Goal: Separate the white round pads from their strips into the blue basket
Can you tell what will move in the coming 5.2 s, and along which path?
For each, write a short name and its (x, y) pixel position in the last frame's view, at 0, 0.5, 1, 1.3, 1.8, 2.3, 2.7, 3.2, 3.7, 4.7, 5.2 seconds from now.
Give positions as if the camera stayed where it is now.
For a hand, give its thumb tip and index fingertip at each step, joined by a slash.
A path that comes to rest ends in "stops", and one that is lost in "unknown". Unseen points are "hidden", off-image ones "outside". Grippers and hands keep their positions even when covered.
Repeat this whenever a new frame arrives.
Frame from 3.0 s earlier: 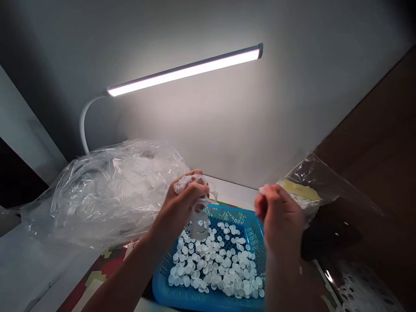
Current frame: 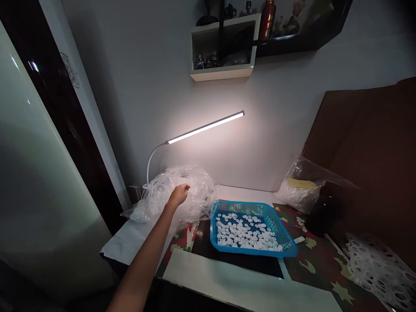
blue plastic basket: (250, 229) (250, 229) (250, 229) (252, 227) (251, 207) (250, 196) stops
strip of white round pads: hidden hidden (180, 177) (176, 174) (170, 185) (193, 243) (232, 264) (212, 244) (227, 251) (256, 264) (260, 268)
white craft knife: (298, 240) (298, 240) (298, 240) (298, 240) (298, 240) (298, 240) (298, 240) (298, 240) (298, 240) (298, 240) (289, 244)
left hand: (192, 190)/(190, 186) (186, 185)/(184, 181) (182, 158)/(176, 155) (183, 159)/(174, 156) (177, 167)/(176, 161) (196, 233)/(206, 214) (215, 260)/(228, 237) (222, 237)/(232, 221) (237, 249)/(243, 231) outside/(276, 295) (261, 300)/(263, 273)

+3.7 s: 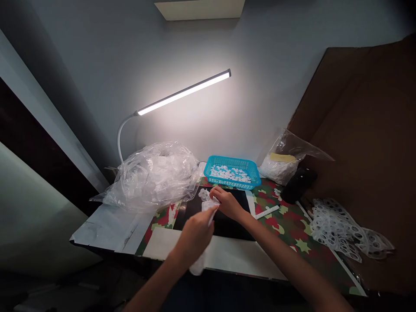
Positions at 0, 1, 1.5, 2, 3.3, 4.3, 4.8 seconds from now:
strip of white round pads: (203, 230) (233, 235) (236, 238) (236, 242) (229, 224) (228, 220) (228, 219)
left hand: (215, 226)/(222, 208) (245, 284)/(248, 262) (235, 265)/(239, 243) (225, 206)/(225, 202) (225, 203)/(221, 200) (222, 205)/(222, 205) (222, 205)/(222, 206)
right hand: (215, 204)/(211, 204) (247, 221)/(233, 214) (277, 213)/(266, 210) (237, 204)/(235, 198) (228, 203)/(227, 204) (231, 208)/(228, 205) (231, 209)/(227, 204)

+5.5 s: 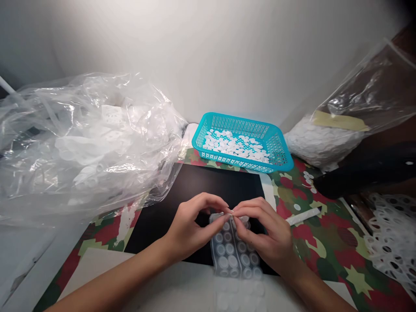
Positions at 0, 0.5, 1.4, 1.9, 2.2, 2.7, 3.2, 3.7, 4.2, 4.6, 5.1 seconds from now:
strip of white round pads: (237, 269) (237, 268) (237, 268) (237, 270) (238, 276) (238, 282) (239, 272) (237, 272) stops
left hand: (228, 219)/(227, 211) (221, 201)/(215, 192) (225, 205)/(217, 195) (223, 202)/(215, 193) (223, 204)/(218, 196) (228, 214)/(227, 215) (234, 222)/(230, 216) (233, 222)/(228, 225) (230, 219)/(223, 225) (227, 222)/(226, 225) (226, 221)/(227, 223)
right hand: (238, 219)/(236, 218) (234, 216)/(232, 207) (230, 226)/(233, 201) (237, 222)/(232, 200) (238, 206)/(235, 207) (236, 216)/(236, 218) (239, 216)/(239, 221) (240, 221)/(241, 222) (240, 221)/(240, 210) (237, 223)/(232, 223) (235, 221)/(232, 224)

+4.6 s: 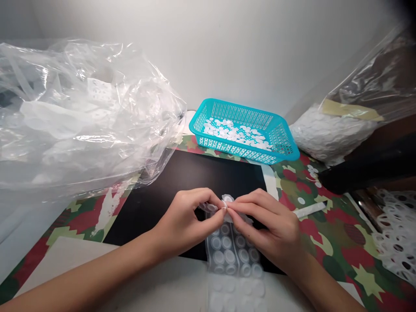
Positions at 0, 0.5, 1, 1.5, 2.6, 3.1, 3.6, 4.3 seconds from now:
strip of white round pads: (235, 266) (235, 265) (235, 265) (235, 266) (234, 270) (233, 267) (233, 259) (218, 249)
white craft knife: (309, 210) (309, 210) (309, 210) (309, 210) (309, 210) (309, 210) (309, 210) (278, 193)
left hand: (225, 211)/(223, 215) (223, 211)/(224, 214) (227, 213)/(225, 219) (228, 212)/(225, 218) (229, 217)/(228, 223) (225, 199)/(225, 198) (210, 184)/(213, 169) (208, 188)/(216, 170)
right hand: (236, 213)/(230, 212) (234, 211)/(229, 215) (233, 215)/(232, 221) (233, 212)/(232, 220) (234, 216)/(239, 224) (238, 202)/(233, 180) (244, 186)/(241, 185) (272, 190)/(262, 187)

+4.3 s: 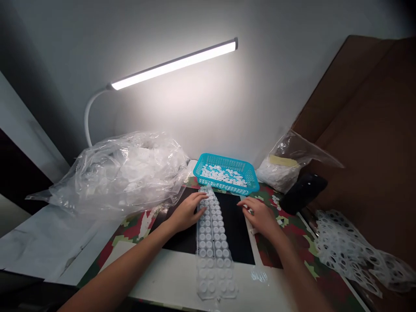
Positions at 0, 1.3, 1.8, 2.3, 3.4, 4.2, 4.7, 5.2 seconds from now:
white craft knife: (250, 213) (268, 228) (252, 216) (243, 219) (252, 251) (259, 239) (263, 251) (262, 252)
right hand: (244, 209)/(238, 208) (248, 216)/(243, 212) (236, 206)/(232, 208) (230, 207)/(223, 198) (230, 240)/(220, 229) (233, 231)/(223, 226) (234, 234)/(223, 229) (234, 235)/(223, 230)

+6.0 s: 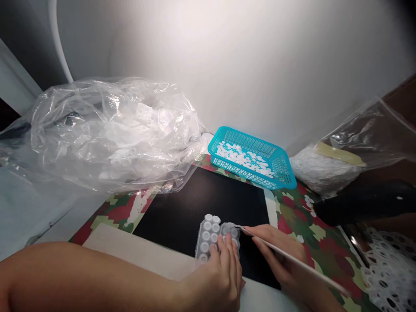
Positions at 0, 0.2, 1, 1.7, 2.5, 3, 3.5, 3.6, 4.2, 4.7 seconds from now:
white craft knife: (291, 258) (302, 264) (286, 279) (294, 275) (269, 277) (278, 274) (257, 278) (257, 276) (257, 266) (255, 273)
left hand: (245, 277)/(238, 246) (243, 277)/(240, 251) (243, 278)/(241, 252) (242, 279)/(242, 253) (242, 282)/(241, 255) (240, 283)/(240, 256) (237, 298)/(227, 261) (237, 297)/(228, 262) (242, 287)/(229, 268) (238, 285)/(227, 274)
right hand: (259, 241)/(245, 232) (267, 251)/(253, 243) (261, 258)/(247, 249) (262, 251)/(248, 242) (248, 255)/(234, 240) (250, 252)/(236, 244) (240, 255)/(224, 243) (240, 251)/(224, 237) (232, 249)/(217, 242) (232, 255)/(219, 246)

